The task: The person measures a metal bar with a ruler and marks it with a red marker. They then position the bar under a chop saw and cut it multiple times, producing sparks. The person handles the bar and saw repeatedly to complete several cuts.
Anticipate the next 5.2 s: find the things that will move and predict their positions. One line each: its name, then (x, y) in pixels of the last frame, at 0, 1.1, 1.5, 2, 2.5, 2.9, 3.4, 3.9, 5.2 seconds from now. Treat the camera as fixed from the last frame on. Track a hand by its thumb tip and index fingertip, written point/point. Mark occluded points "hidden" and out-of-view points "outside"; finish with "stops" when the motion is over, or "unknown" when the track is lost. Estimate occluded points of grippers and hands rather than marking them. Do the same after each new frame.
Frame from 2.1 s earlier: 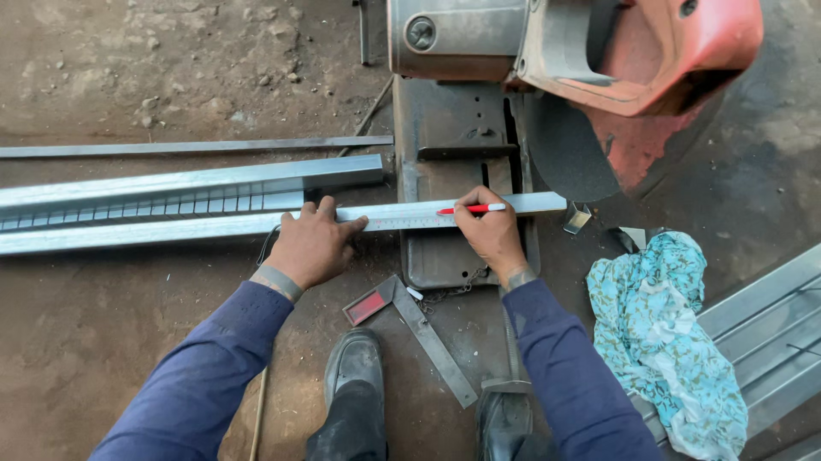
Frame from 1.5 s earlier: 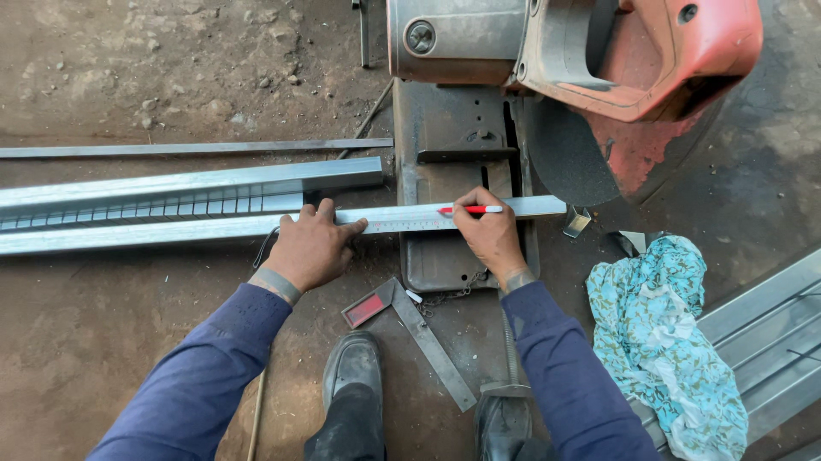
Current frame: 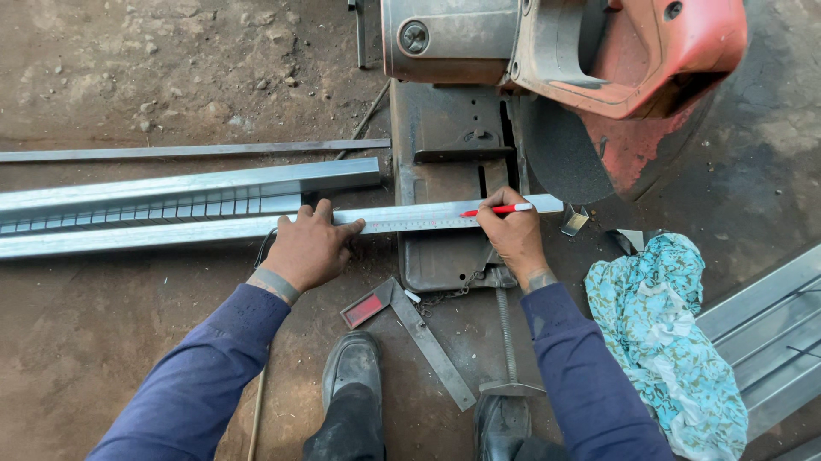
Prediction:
red marker: (498, 210) (511, 210) (508, 210) (507, 211) (509, 207) (522, 211) (520, 207) (529, 213) (516, 230)
right hand: (485, 209)/(482, 206) (499, 208)/(496, 204) (496, 212)/(494, 208) (494, 212)/(493, 209) (493, 208)/(492, 204) (507, 209)/(505, 207) (505, 209)/(502, 206) (515, 210)/(514, 207) (495, 235)/(498, 219)

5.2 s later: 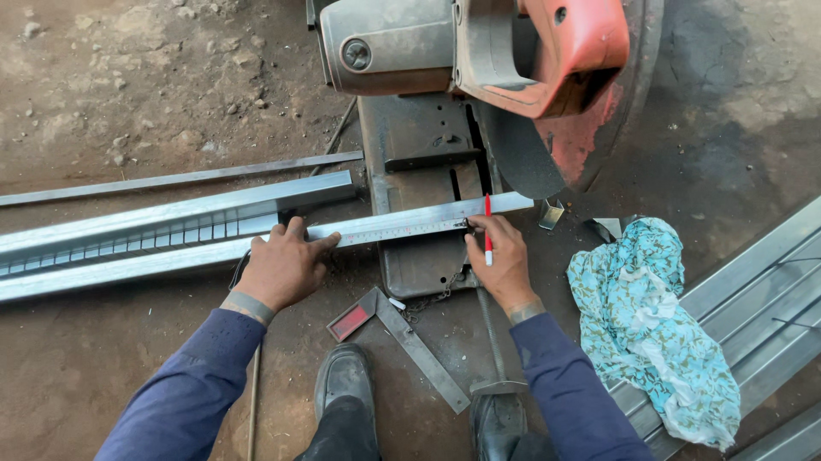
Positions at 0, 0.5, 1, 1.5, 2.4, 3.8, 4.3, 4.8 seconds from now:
red marker: (488, 230) (508, 232) (517, 235) (526, 234) (525, 233) (507, 229) (525, 231) (520, 229)
yellow tape measure: (359, 238) (377, 238) (388, 236) (396, 235) stops
left hand: (316, 264)/(331, 238) (336, 268)/(354, 241) (348, 266)/(366, 236) (359, 265)/(375, 234) stops
right hand: (468, 236)/(468, 221) (491, 235)/(492, 222) (499, 234)/(503, 224) (506, 233)/(512, 225) (518, 223)/(513, 211) (497, 224)/(493, 218) (516, 227)/(513, 221) (512, 224)/(509, 218)

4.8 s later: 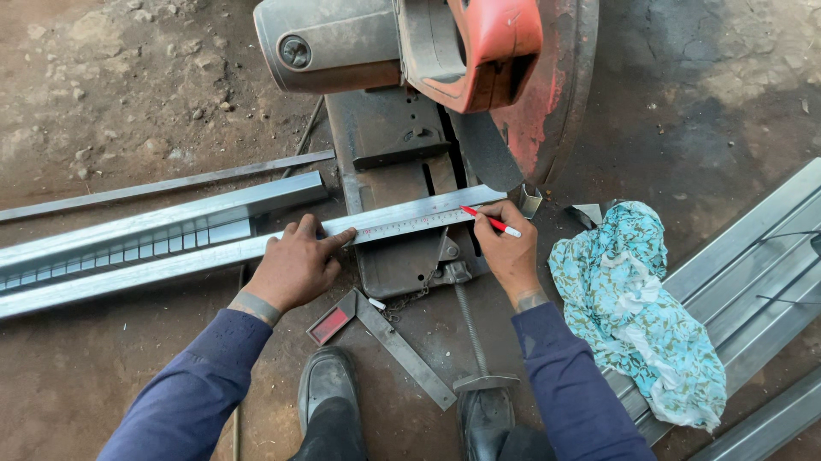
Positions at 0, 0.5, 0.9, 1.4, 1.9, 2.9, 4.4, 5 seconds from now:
red marker: (491, 222) (502, 220) (511, 221) (505, 220) (527, 225) (427, 289) (397, 307) (408, 284)
yellow tape measure: (369, 233) (370, 234) (373, 233) (372, 234) (371, 239) hidden (386, 347) (386, 347)
left hand: (331, 264)/(349, 234) (332, 265)/(348, 235) (332, 265)/(349, 234) (331, 265)/(349, 235) (330, 270)/(348, 239) (361, 349)/(366, 304) (365, 312)/(365, 310) (368, 304)/(367, 293)
right hand: (482, 217)/(480, 211) (492, 214)/(488, 208) (501, 215)/(500, 211) (494, 216)/(492, 211) (511, 217)/(510, 212) (420, 282)/(427, 290) (390, 314)/(392, 306) (400, 281)/(399, 280)

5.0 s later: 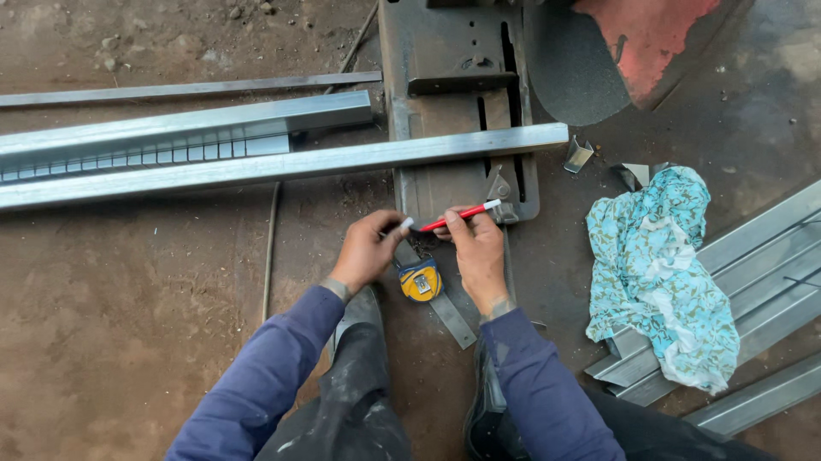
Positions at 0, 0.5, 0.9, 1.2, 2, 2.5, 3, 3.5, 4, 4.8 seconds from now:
red marker: (462, 215) (456, 203) (469, 177) (464, 162) (439, 166) (482, 153) (458, 236) (432, 249) stops
white marker cap: (407, 224) (387, 185) (389, 159) (379, 144) (365, 156) hidden hidden hidden hidden hidden
long square metal bar: (282, 165) (282, 165) (282, 165) (282, 165) (282, 165) (282, 165) (282, 165) (265, 179) (290, 180) (280, 165)
left hand: (411, 235)/(411, 223) (386, 191)/(382, 169) (385, 162)/(385, 140) (376, 147)/(376, 123) (362, 161)/(363, 146) (356, 134)/(322, 64) (322, 115)/(316, 67) (295, 193)/(280, 139) (280, 193)/(278, 156) (289, 182)/(270, 149)
right hand: (450, 213)/(447, 213) (442, 197)/(440, 189) (456, 173)/(454, 162) (447, 158)/(447, 147) (441, 160)/(430, 157) (481, 145)/(465, 150) (454, 247)/(466, 244) (415, 160)/(424, 145) (398, 155)/(407, 122) (479, 11)/outside

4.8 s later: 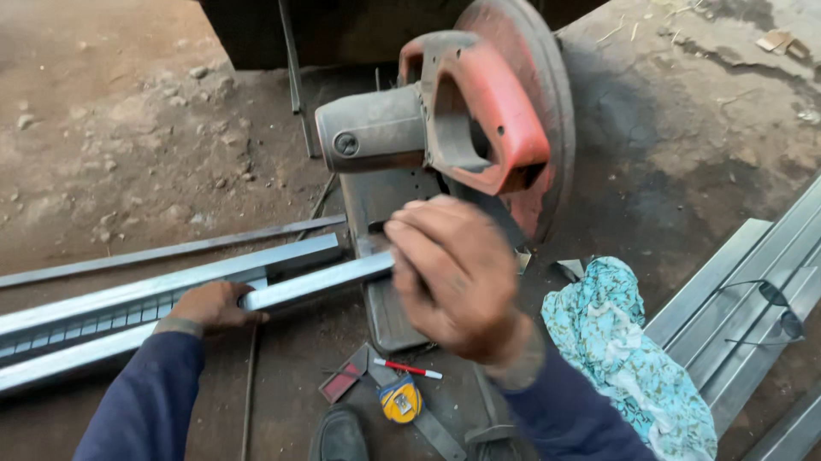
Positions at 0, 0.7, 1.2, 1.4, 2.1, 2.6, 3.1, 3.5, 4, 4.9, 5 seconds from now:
long square metal bar: (257, 300) (252, 288) (251, 285) (251, 280) (252, 256) (257, 269) (251, 267) stops
left hand: (269, 326)/(251, 296) (259, 315)/(247, 295) (259, 311)/(244, 290) (262, 308)/(240, 291) (254, 274)/(243, 257) (262, 291)/(251, 266) (235, 294)/(221, 271) (234, 294)/(218, 272) (218, 298)/(205, 275) (210, 305)/(199, 281) (223, 299)/(214, 272)
right hand: (398, 241)/(395, 217) (500, 149)/(491, 128) (496, 161)/(501, 168) (503, 174)/(512, 138) (474, 157)/(471, 130) (465, 127)/(468, 119) (470, 128)/(469, 118) (469, 129)/(465, 114) (470, 131)/(465, 116) (469, 133)/(463, 112) (470, 133)/(470, 115)

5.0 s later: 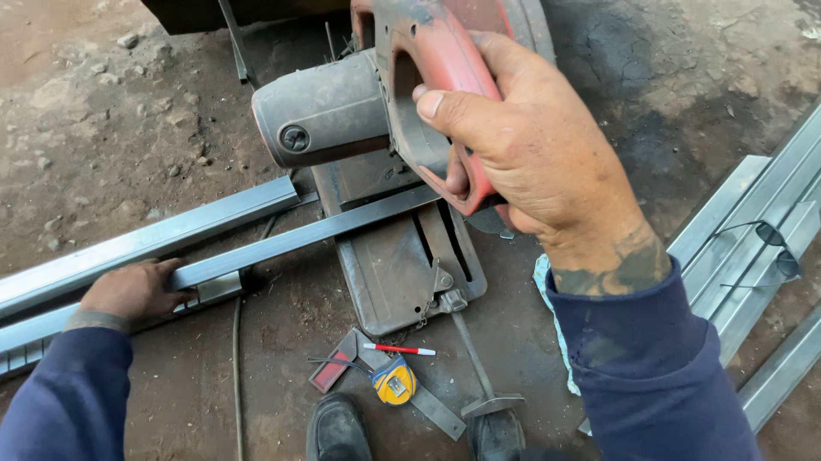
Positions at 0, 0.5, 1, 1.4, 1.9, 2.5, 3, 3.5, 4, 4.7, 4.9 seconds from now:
long square metal bar: (222, 262) (227, 256) (229, 249) (227, 250) (226, 251) (223, 252) (224, 250) (225, 251) (235, 245) stops
red and grey chop saw: (407, 92) (410, 95) (413, 91) (411, 106) (412, 108) (416, 107) (418, 109) (417, 109) (410, 90) (412, 96) (412, 99)
left hand: (195, 295)/(182, 267) (236, 277)/(210, 258) (235, 267)/(203, 252) (237, 266)/(204, 251) (235, 269)/(204, 255) (234, 270)/(203, 261) (234, 271)/(202, 259) (237, 270)/(205, 258) (250, 263)/(217, 247) stops
right hand: (423, 96)/(424, 70) (424, 107)/(418, 84) (423, 108)/(429, 96) (425, 136)/(421, 103) (428, 148)/(425, 111) (434, 154)/(429, 103) (440, 164)/(432, 110) (437, 161)/(435, 98) (424, 104)/(422, 84) (428, 126)/(422, 87) (430, 133)/(423, 94)

